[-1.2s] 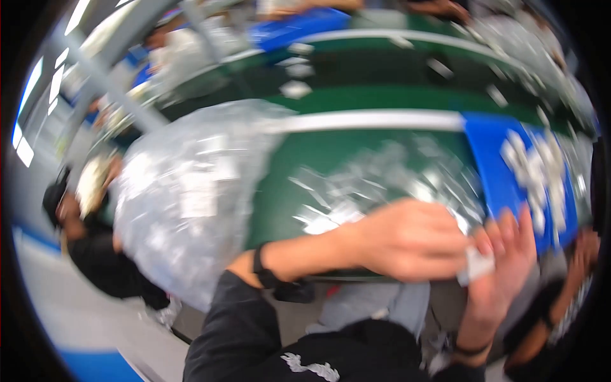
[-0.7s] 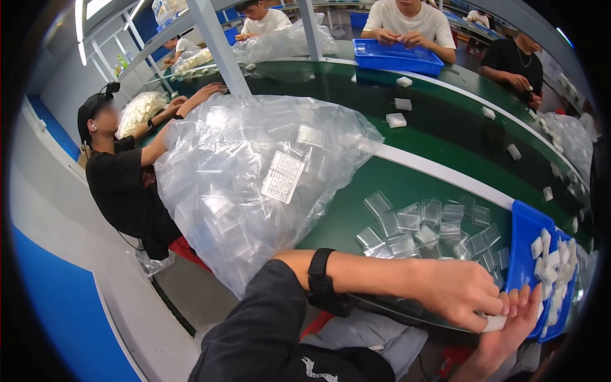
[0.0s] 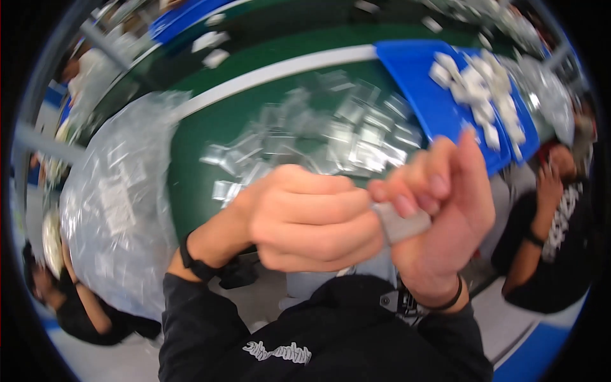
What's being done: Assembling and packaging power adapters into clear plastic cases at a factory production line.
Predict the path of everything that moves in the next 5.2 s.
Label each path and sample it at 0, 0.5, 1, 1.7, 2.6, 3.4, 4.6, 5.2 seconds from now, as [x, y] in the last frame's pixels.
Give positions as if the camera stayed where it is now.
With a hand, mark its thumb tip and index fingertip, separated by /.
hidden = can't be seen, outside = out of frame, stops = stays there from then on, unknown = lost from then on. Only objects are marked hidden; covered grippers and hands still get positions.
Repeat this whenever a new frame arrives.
white power adapter with clear plastic cover: [402, 221] [430, 204] [417, 188] [453, 194] [415, 230] [406, 243] [390, 234] [405, 252]
left hand: [367, 229]/[372, 240] [402, 218]/[398, 180] [390, 186]/[388, 169] [399, 195]/[398, 184] [398, 249]/[370, 212] [377, 254]/[377, 233] [379, 259]/[375, 250] [382, 266]/[380, 244]
right hand: [472, 130]/[448, 185] [532, 185]/[493, 221] [532, 194]/[477, 219] [532, 187]/[506, 212] [497, 209]/[466, 239] [456, 158]/[436, 183] [438, 212]/[419, 172] [473, 208]/[448, 198]

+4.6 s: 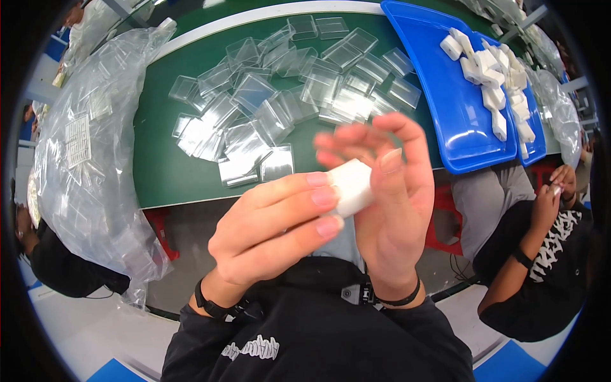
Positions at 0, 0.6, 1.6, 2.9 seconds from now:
white power adapter with clear plastic cover: [347, 188] [367, 217] [359, 186] outside
left hand: [335, 225]/[321, 206] [337, 235]/[335, 202] [340, 218]/[324, 159] outside
right hand: [421, 164]/[399, 111] [472, 171]/[438, 146] [389, 231]/[413, 186] [411, 192]/[409, 192]

